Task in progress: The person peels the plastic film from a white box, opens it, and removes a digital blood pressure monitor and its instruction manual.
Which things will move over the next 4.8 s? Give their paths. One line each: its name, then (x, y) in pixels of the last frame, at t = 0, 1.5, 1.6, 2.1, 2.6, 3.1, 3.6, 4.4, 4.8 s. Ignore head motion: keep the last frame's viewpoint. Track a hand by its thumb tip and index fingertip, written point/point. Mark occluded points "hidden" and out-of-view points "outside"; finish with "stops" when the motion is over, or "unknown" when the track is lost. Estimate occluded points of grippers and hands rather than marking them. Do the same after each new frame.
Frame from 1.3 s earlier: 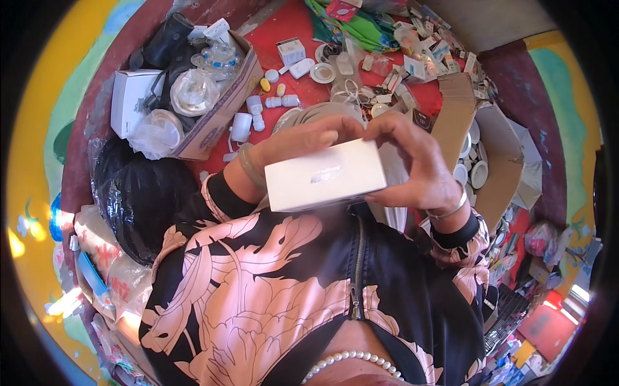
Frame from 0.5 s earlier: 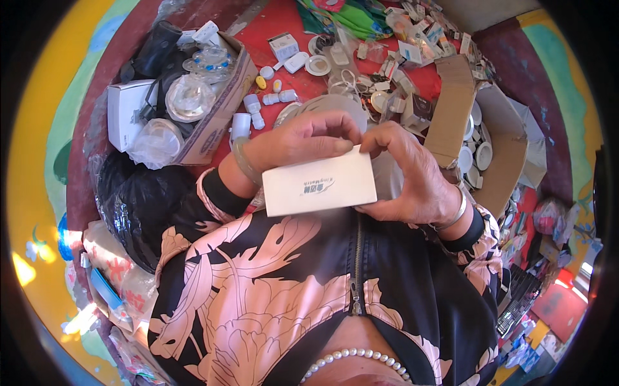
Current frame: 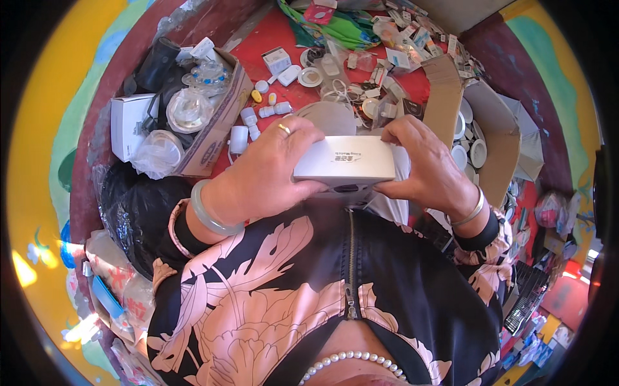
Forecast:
white product box: (345, 164) (370, 220) (374, 221) (404, 202) (386, 198) (389, 199) (397, 205) (386, 184) (363, 182)
left hand: (317, 189)/(324, 140) (340, 225)/(369, 193) (345, 224)/(374, 193) (393, 215)/(405, 179) (381, 217)/(384, 177) (381, 220)/(392, 181) (379, 229)/(423, 184) (370, 225)/(418, 169) (351, 224)/(378, 165)
right hand: (384, 180)/(390, 138) (374, 196)/(355, 195) (377, 194)/(358, 195) (401, 168)/(381, 163) (379, 168)/(359, 172) (382, 165)/(365, 161) (421, 199)/(405, 176) (414, 155)/(391, 125) (386, 161)/(377, 143)

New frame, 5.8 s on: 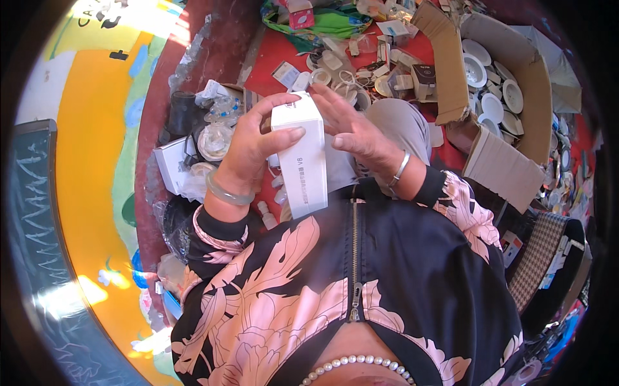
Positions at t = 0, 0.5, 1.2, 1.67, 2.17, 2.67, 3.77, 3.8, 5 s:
white product box: (301, 156) (310, 156) (317, 159) (320, 167) (322, 168) (324, 168) (333, 149) (337, 149) (358, 163)
left hand: (294, 132)/(301, 100) (307, 134)/(309, 103) (312, 142)/(312, 107) (312, 154)/(310, 119) (316, 161)/(313, 118) (315, 185)/(311, 134) (302, 132)/(315, 94) (316, 128)/(328, 94) (351, 157)/(342, 147)
right hand: (336, 142)/(316, 89) (330, 136)/(319, 93) (338, 139)/(320, 96) (344, 150)/(329, 115) (342, 162)/(325, 103) (344, 182)/(328, 125) (371, 151)/(356, 86) (368, 154)/(354, 84) (362, 187)/(348, 96)

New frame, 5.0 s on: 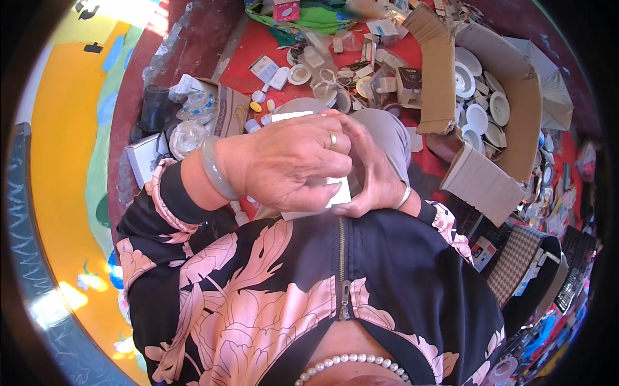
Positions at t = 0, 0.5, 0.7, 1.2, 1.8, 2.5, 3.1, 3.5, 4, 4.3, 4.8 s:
white product box: (334, 191) (312, 189) (315, 196) (306, 199) (301, 199) (315, 200) (350, 209) (339, 220) (325, 215) (322, 203) (320, 198)
left hand: (327, 187)/(317, 176) (334, 156)/(337, 129) (330, 158)/(341, 131) (302, 157)/(316, 138) (285, 161)/(295, 149) (307, 157)/(310, 149) (362, 165)/(359, 163) (344, 179)/(340, 170) (321, 185)/(328, 169) (318, 174)/(323, 159) (305, 173)/(315, 158)
right hand: (336, 213)/(328, 114) (332, 230)/(336, 144) (334, 233)/(335, 157) (330, 235)/(319, 155) (326, 236)/(322, 157) (340, 237)/(346, 149) (365, 168)/(358, 155) (343, 170)/(335, 156) (337, 156)/(323, 145) (333, 149)/(324, 149) (324, 157)/(336, 124)

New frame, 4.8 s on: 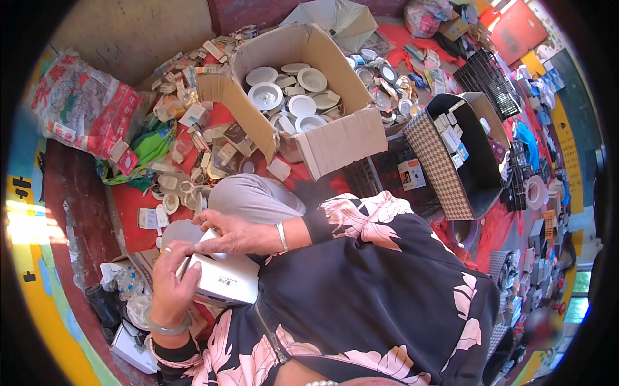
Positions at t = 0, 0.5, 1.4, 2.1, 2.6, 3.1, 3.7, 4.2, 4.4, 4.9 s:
white product box: (222, 273) (220, 280) (200, 296) (196, 303) (198, 298) (196, 300) (200, 299) (218, 271) (222, 259) (218, 266)
black and silver electronic device: hidden hidden (220, 235) (223, 235) (223, 231) (224, 229) (230, 231) (203, 194) (211, 170) (208, 194)
left hand: (195, 268)/(193, 254) (193, 277)/(196, 261) (158, 317)/(165, 305) (160, 300)/(168, 288) (159, 294)/(170, 286) (158, 293)/(167, 281) (167, 287)/(177, 279) (191, 235)/(197, 235) (201, 205)/(206, 206) (172, 208)/(164, 186)
right hand: (197, 249)/(196, 221) (212, 264)/(195, 236) (209, 208)/(199, 193) (235, 239)/(214, 229) (231, 234)/(215, 224) (228, 231)/(216, 222) (239, 238)/(227, 224) (211, 181)/(198, 205) (221, 157)/(202, 185) (216, 172)/(203, 211)

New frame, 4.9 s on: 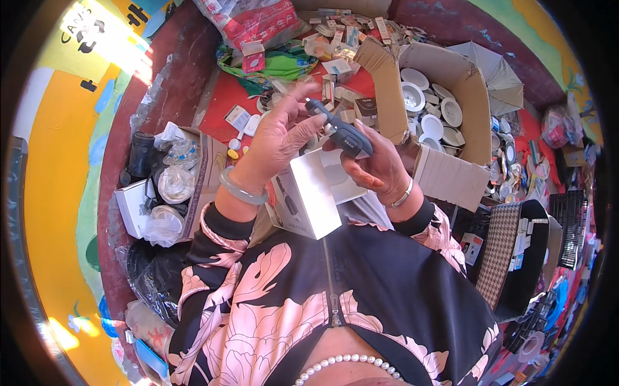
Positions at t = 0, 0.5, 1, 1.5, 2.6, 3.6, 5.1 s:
black and silver electronic device: (342, 132) (327, 119) (329, 115) (337, 114) (339, 122) (339, 124) (360, 118)
left hand: (317, 117)/(318, 96) (291, 111)/(299, 123) (296, 118)/(308, 131) (311, 137)/(317, 134) (316, 145)/(324, 143) (317, 157)/(317, 152) (308, 155)/(313, 152)
right hand: (363, 121)/(329, 142) (350, 126)/(328, 122) (351, 124)/(331, 123) (360, 114)/(339, 115) (359, 112)/(342, 123) (357, 110)/(340, 114) (359, 118)/(360, 91)

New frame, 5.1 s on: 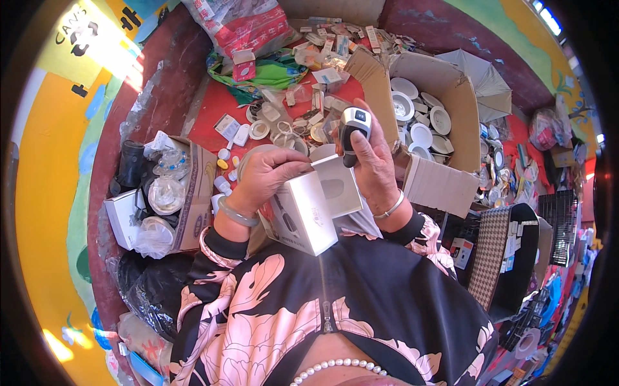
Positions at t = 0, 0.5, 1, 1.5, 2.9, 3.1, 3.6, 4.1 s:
black and silver electronic device: (355, 130) (355, 136) (345, 146) (363, 153) (312, 140) stops
left hand: (303, 168)/(308, 164) (298, 166)/(303, 165) (300, 165)/(304, 162) (298, 164)/(303, 164) (293, 139)/(292, 133) (291, 137)/(295, 128) (285, 135)/(295, 122) (288, 138)/(293, 119)
right hand: (355, 131)/(355, 103) (350, 146)/(347, 127) (349, 153)/(341, 128) (368, 151)/(353, 138) (362, 131)/(332, 136) (358, 136)/(329, 132) (354, 146)/(331, 136) (359, 144)/(332, 132)

